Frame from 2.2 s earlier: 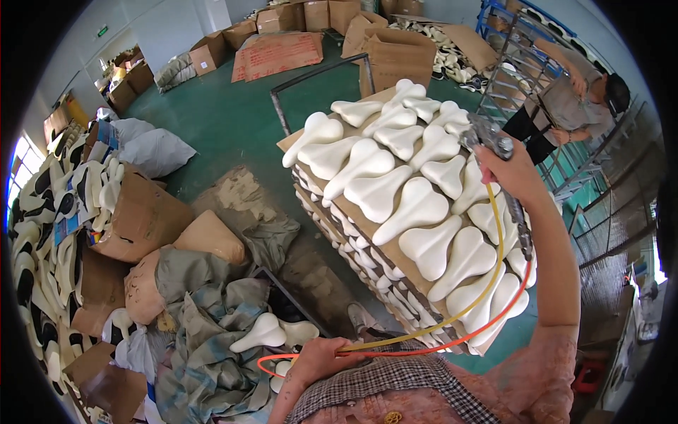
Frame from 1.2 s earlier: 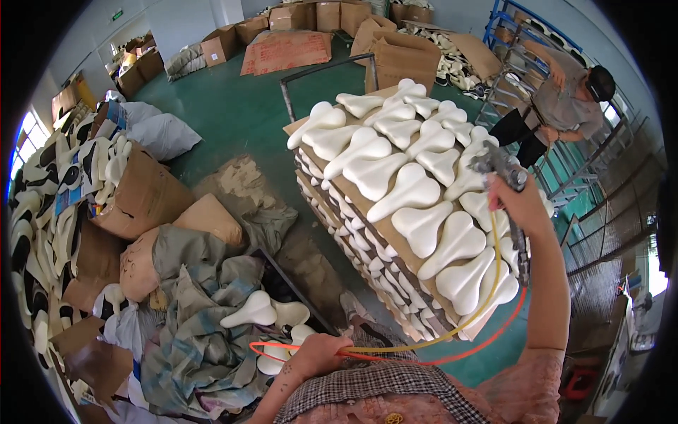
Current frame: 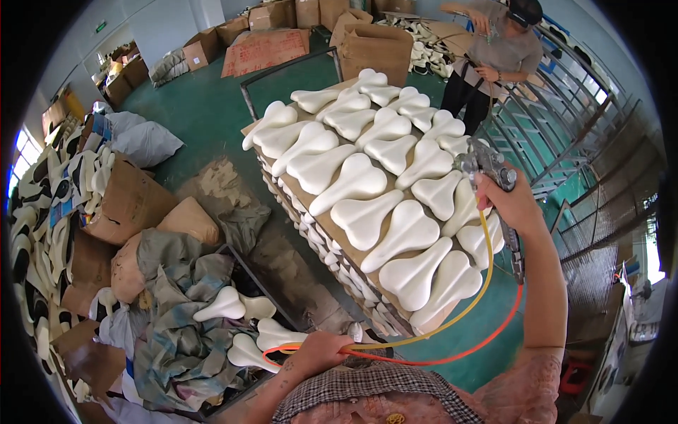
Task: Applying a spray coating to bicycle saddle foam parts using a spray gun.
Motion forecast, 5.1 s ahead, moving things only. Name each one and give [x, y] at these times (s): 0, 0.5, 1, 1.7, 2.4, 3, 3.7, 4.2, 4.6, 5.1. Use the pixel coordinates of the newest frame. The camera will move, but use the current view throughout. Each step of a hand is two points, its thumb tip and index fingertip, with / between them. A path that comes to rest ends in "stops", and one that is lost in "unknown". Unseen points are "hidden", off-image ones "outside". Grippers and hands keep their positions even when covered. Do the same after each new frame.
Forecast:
metal spray gun: [486, 164] [478, 215] [436, 261] [557, 220] [523, 262] [506, 286] [561, 267] [528, 325] [508, 366] [571, 303]
yellow and orange hoses: [411, 351] [403, 379] [390, 408] [446, 379] [434, 402] [429, 406] [445, 402] [435, 423] outside [458, 416]
left hand: [347, 356]/[348, 348] [339, 382]/[336, 377] [324, 407]/[324, 403] [385, 390]/[382, 385] [377, 409]/[374, 406] [378, 413]/[373, 409] [396, 406]/[392, 399] [389, 423]/[385, 415] outside [407, 420]/[405, 416]
right hand: [481, 174]/[485, 175] [466, 231]/[471, 232] [423, 282]/[428, 270] [544, 226]/[542, 234] [511, 277]/[510, 271] [491, 311]/[487, 288] [549, 281]/[547, 275] [521, 341]/[520, 319] [499, 384]/[500, 352] [562, 317]/[562, 300]

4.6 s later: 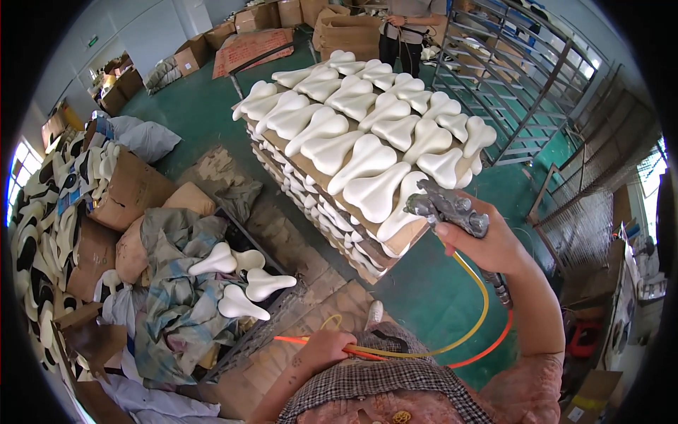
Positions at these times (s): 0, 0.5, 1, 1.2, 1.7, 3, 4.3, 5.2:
metal spray gun: [449, 208] [518, 164] [543, 159] [536, 188] [513, 245] [564, 220] [549, 241] [576, 181]
yellow and orange hoses: [413, 358] [442, 336] [480, 324] [472, 334] [454, 364] [488, 345] [491, 337] [522, 206]
left hand: [352, 354]/[349, 348] [382, 338]/[381, 334] [428, 332]/[428, 327] [418, 347]/[417, 342] [397, 379]/[395, 376] [440, 352]/[443, 345] [445, 343]/[443, 338] [410, 217]/[412, 216]
right hand: [443, 225]/[439, 198] [511, 177]/[509, 167] [534, 170]/[530, 159] [530, 200]/[524, 183] [507, 263]/[499, 238] [560, 228]/[555, 213] [548, 257]/[541, 234] [579, 181]/[573, 184]

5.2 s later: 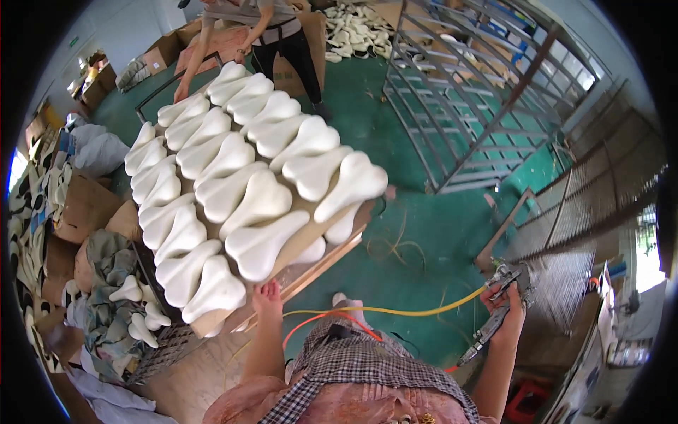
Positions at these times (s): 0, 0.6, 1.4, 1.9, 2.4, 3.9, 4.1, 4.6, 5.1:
metal spray gun: [509, 282] [479, 183] [524, 231] [508, 215] [389, 193] [100, 286] [112, 273] [114, 263] [131, 220]
yellow and orange hoses: [371, 314] [430, 243] [489, 245] [465, 250] [377, 347] [120, 329] [119, 319] [114, 312] [126, 255]
cardboard sheet of foam saddles: [238, 175] [274, 138] [430, 8] outside hidden hidden hidden hidden hidden
white foam saddle: hidden hidden hidden hidden [238, 222] [165, 212] [158, 226] [176, 222] [165, 217]
left hand: [257, 282]/[263, 278] [254, 277]/[261, 269] [461, 36]/[462, 36] [498, 144]/[496, 146] [350, 328]/[367, 330] [112, 312]/[117, 302] [118, 302]/[123, 292] [118, 293]/[124, 284] [133, 273]/[129, 249]
right hand: [514, 284]/[501, 285] [477, 184]/[469, 188] [525, 227]/[519, 228] [509, 214]/[502, 216] [412, 193]/[383, 206] [179, 219]/[164, 196] [175, 241]/[162, 229] [185, 237]/[177, 225] [119, 235]/[126, 222]

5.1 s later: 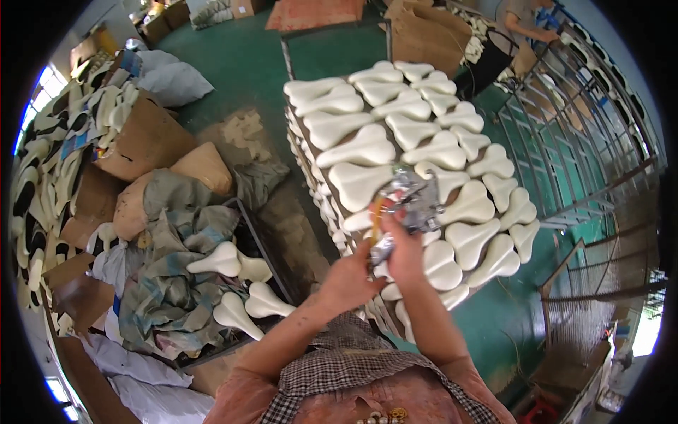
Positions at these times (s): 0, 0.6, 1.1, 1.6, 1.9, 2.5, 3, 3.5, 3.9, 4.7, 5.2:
metal spray gun: [408, 204] [456, 59] [405, 40] [385, 43] [406, 56] [407, 56] [347, 43] [316, 53] [360, 70] [399, 82] [470, 98]
yellow and orange hoses: [373, 249] [319, 214] [309, 169] [314, 177] [314, 185] [313, 204] [299, 202] [299, 210] [313, 225] [327, 242] [357, 269]
left hand: [377, 275]/[366, 237] [261, 222]/[263, 214] [264, 170]/[273, 159] [274, 172]/[282, 161] [271, 177]/[282, 167] [270, 191]/[279, 179] [258, 196]/[265, 182] [262, 201]/[268, 193] [272, 209]/[280, 196] [286, 221]/[295, 210] [306, 249]/[316, 237]
right hand: [381, 220]/[384, 201] [449, 61]/[447, 66] [390, 48]/[403, 51] [379, 47]/[386, 49] [395, 57]/[404, 60] [392, 61]/[404, 66] [336, 52]/[345, 55] [309, 58]/[317, 54] [349, 76]/[359, 69] [390, 86]/[404, 79] [452, 105]/[461, 102]

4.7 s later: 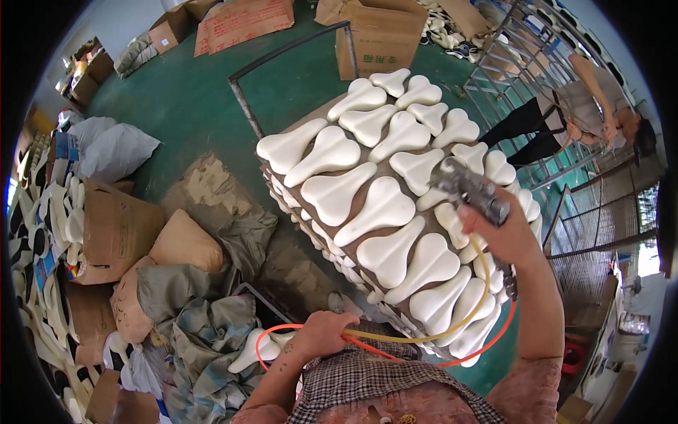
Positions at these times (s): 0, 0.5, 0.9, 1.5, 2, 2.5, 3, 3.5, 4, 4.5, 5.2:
metal spray gun: [470, 191] [535, 193] [536, 229] [476, 273] [497, 285] [547, 247] [513, 306] [506, 318] [565, 289] [545, 302] [517, 375]
yellow and orange hoses: [403, 348] [432, 357] [447, 372] [433, 389] [436, 388] [443, 385] [438, 398] [434, 403] [450, 398] [457, 398] [448, 423]
left hand: [352, 339]/[355, 323] [382, 355]/[384, 340] [406, 382]/[402, 372] [392, 402]/[388, 394] [396, 401]/[393, 392] [402, 399]/[400, 389] [396, 406]/[392, 397] [396, 413]/[391, 402] [408, 407]/[404, 399] [421, 406]/[417, 396] outside/[408, 423]
right hand: [468, 206]/[469, 176] [520, 208]/[521, 192] [527, 245]/[525, 224] [472, 295]/[469, 272] [492, 301]/[489, 274] [537, 260]/[538, 247] [508, 324]/[508, 295] [497, 336]/[498, 310] [552, 301]/[554, 286] [541, 316]/[542, 294] [510, 390]/[514, 367]

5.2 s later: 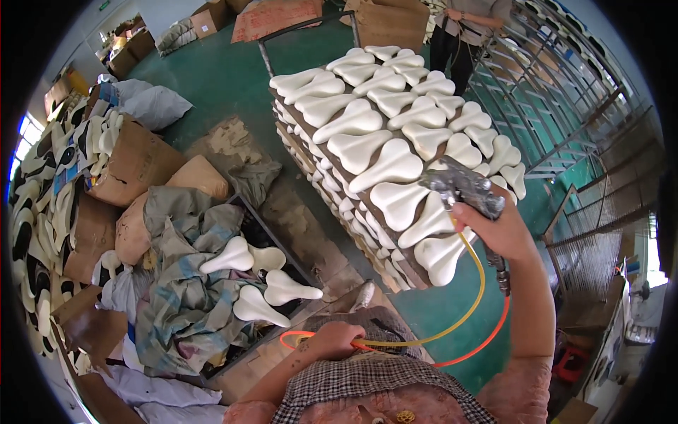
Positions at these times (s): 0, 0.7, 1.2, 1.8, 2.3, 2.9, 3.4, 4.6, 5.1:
metal spray gun: [463, 188] [551, 179] [548, 193] [501, 240] [558, 223] [549, 250] [522, 294] [583, 244] [548, 313]
yellow and orange hoses: [411, 350] [462, 334] [462, 342] [443, 367] [449, 368] [448, 373] [444, 387] [488, 365] [466, 398]
left hand: [361, 349]/[361, 338] [420, 338]/[414, 328] [424, 346]/[417, 335] [398, 366]/[396, 357] [407, 368]/[403, 357] [408, 372]/[405, 362] [399, 380]/[399, 369] [454, 372]/[449, 365] [430, 401]/[426, 392]
right hand: [458, 206]/[457, 182] [545, 188]/[544, 180] [539, 209]/[536, 195] [501, 258]/[497, 238] [548, 236]/[547, 227] [542, 263]/[543, 243] [516, 309]/[518, 279] [573, 253]/[572, 242] [542, 322]/[543, 301]

